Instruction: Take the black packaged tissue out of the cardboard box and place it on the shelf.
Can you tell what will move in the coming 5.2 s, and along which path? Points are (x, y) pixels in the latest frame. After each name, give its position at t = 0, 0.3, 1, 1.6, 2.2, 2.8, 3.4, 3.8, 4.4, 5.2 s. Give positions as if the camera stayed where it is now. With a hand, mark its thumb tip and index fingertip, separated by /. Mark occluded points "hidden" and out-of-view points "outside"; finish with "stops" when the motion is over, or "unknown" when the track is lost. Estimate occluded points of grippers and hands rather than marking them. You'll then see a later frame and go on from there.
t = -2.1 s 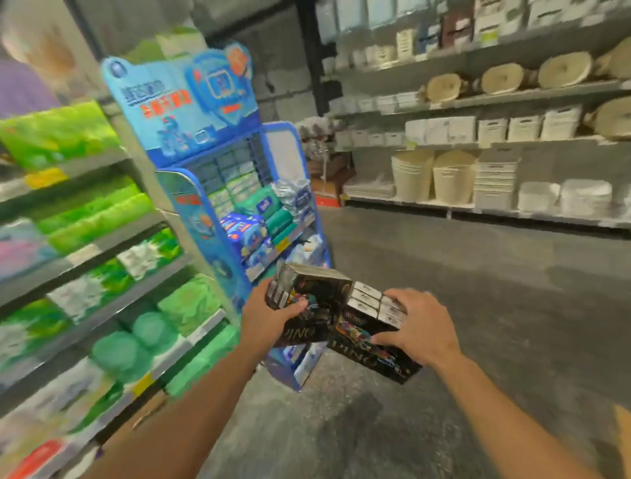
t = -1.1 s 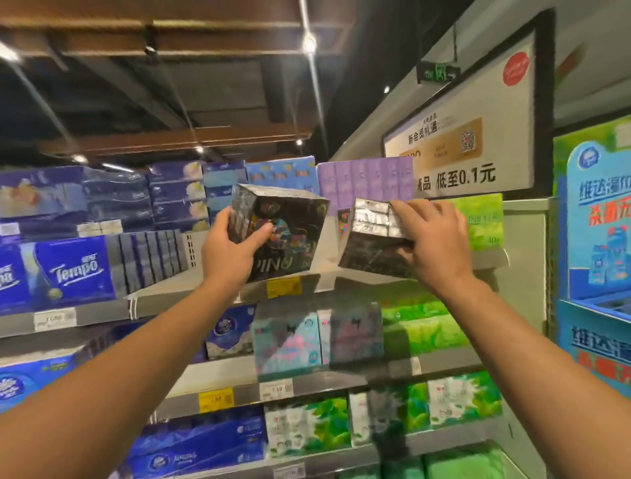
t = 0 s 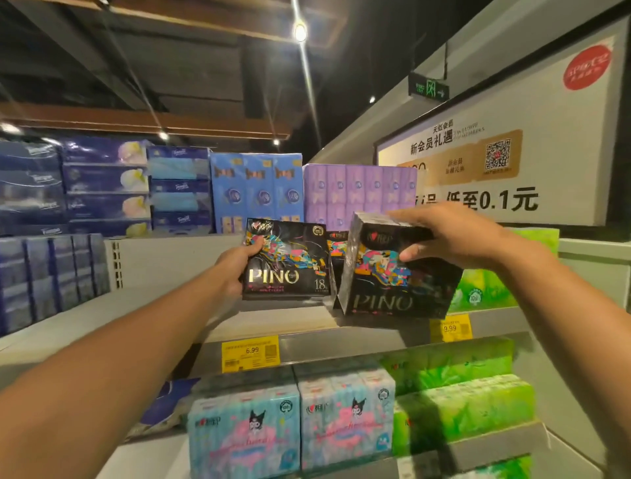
black PINO tissue pack: (286, 259) (266, 256) (240, 266) (240, 266) (240, 266) (241, 268) (311, 260) (317, 267) hidden hidden
black PINO tissue pack: (399, 267) (394, 267) (375, 271) (378, 273) (378, 272) (377, 273) (377, 271) (366, 269) (365, 267) hidden
black PINO tissue pack: (337, 253) (337, 253) (337, 253) (326, 272) (326, 265) (325, 266) (325, 266) (325, 266) hidden hidden
left hand: (267, 243)/(267, 253) (254, 240)/(252, 252) (269, 211)/(262, 207) (333, 261)/(329, 266) (316, 216)/(338, 230) (223, 227)/(215, 235) (297, 214)/(316, 231) (314, 215)/(335, 235) (309, 215)/(339, 237) unknown
right hand: (396, 254)/(383, 212) (388, 252)/(376, 218) (361, 271)/(361, 230) (363, 272)/(358, 227) (362, 277)/(358, 226) (343, 276)/(346, 233) (357, 286)/(349, 237) (351, 283)/(339, 235) (355, 285)/(352, 216) unknown

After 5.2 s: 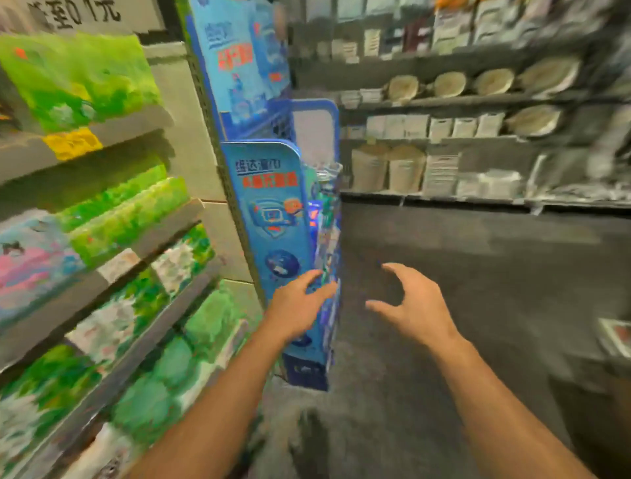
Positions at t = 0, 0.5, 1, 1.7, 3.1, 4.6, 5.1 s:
black PINO tissue pack: hidden outside outside outside outside outside (99, 263)
black PINO tissue pack: hidden outside outside outside outside outside (252, 299)
left hand: (339, 286)/(326, 275) outside outside outside outside outside/(619, 176) (129, 241)/outside
right hand: (365, 308)/(383, 271) outside outside outside outside outside (287, 344)/(275, 248)

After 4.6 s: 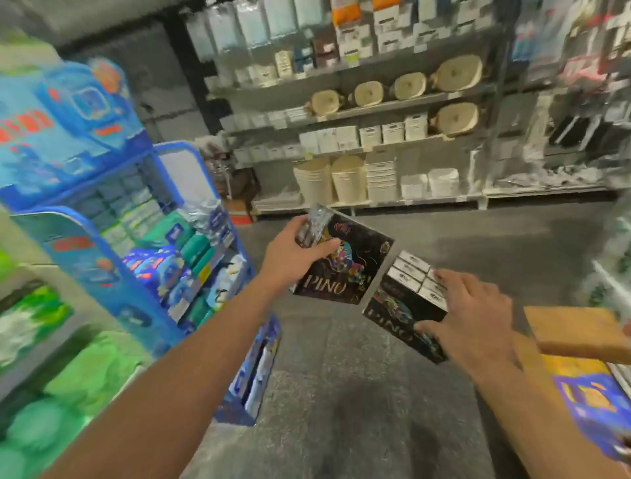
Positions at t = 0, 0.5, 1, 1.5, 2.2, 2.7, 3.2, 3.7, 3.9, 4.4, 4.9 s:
black PINO tissue pack: (342, 257) outside hidden outside outside outside outside outside outside hidden hidden
black PINO tissue pack: (411, 306) outside outside outside outside outside outside outside outside outside outside
left hand: (340, 240)/(313, 219) outside unknown
right hand: (411, 332)/(439, 277) outside outside outside outside outside outside outside outside outside outside

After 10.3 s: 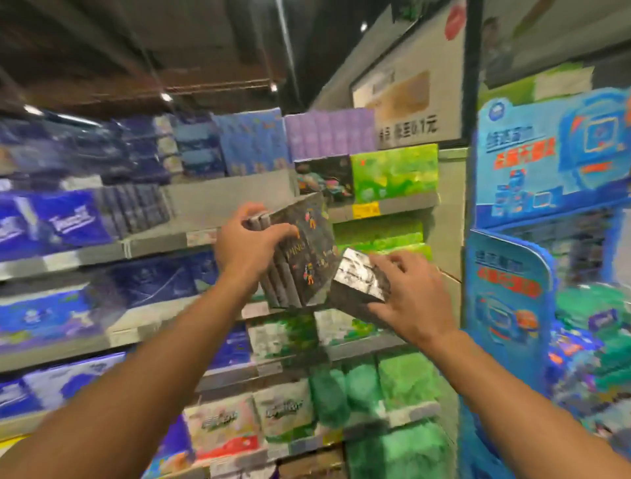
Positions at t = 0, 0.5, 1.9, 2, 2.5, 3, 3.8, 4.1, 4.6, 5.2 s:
black PINO tissue pack: (294, 251) (180, 181) (204, 197) (203, 190) (201, 198) (210, 177) (215, 197) (203, 188) (224, 193) (241, 193)
black PINO tissue pack: (363, 287) (246, 178) (256, 192) (256, 192) (254, 191) (254, 190) (252, 190) (249, 191) (252, 191) (262, 188)
left hand: (297, 225)/(268, 214) (184, 170)/(154, 149) (192, 191)/(185, 178) (191, 189)/(179, 172) (191, 180)/(177, 170) (214, 161)/(205, 154) (227, 174)/(219, 168) (187, 184)/(177, 172) (214, 171)/(219, 176) (233, 158)/(255, 172)
right hand: (370, 309)/(374, 264) (250, 177)/(248, 143) (235, 193)/(234, 165) (235, 194)/(234, 165) (234, 194)/(234, 164) (235, 195)/(234, 166) (234, 194)/(233, 165) (232, 195)/(231, 168) (237, 193)/(235, 168) (248, 190)/(244, 164)

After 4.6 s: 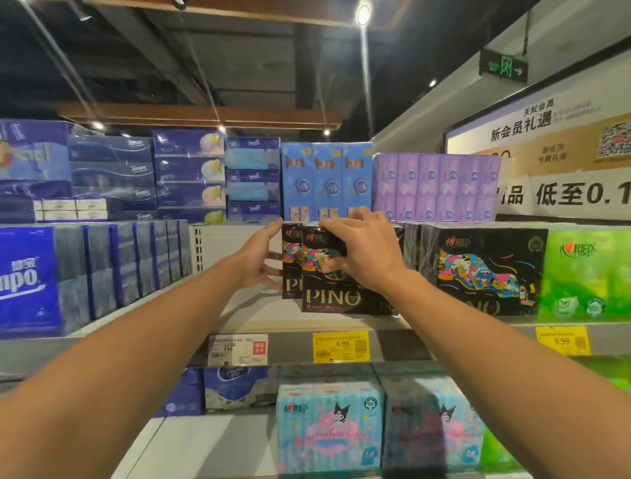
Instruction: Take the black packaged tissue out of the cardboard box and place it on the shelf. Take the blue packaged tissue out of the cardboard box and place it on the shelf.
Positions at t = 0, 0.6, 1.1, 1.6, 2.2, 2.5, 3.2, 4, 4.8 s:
black PINO tissue pack: (294, 261) (318, 262) hidden hidden hidden hidden hidden hidden hidden
black PINO tissue pack: (351, 270) (366, 264) (370, 264) (363, 280) hidden hidden hidden hidden hidden
left hand: (283, 222)/(288, 229) (318, 205)/(344, 230) (317, 211)/(347, 232) (408, 366)/(410, 349) unknown
right hand: (321, 268)/(324, 223) (337, 262)/(338, 217) (343, 263)/(346, 213) (438, 400)/(460, 344) unknown

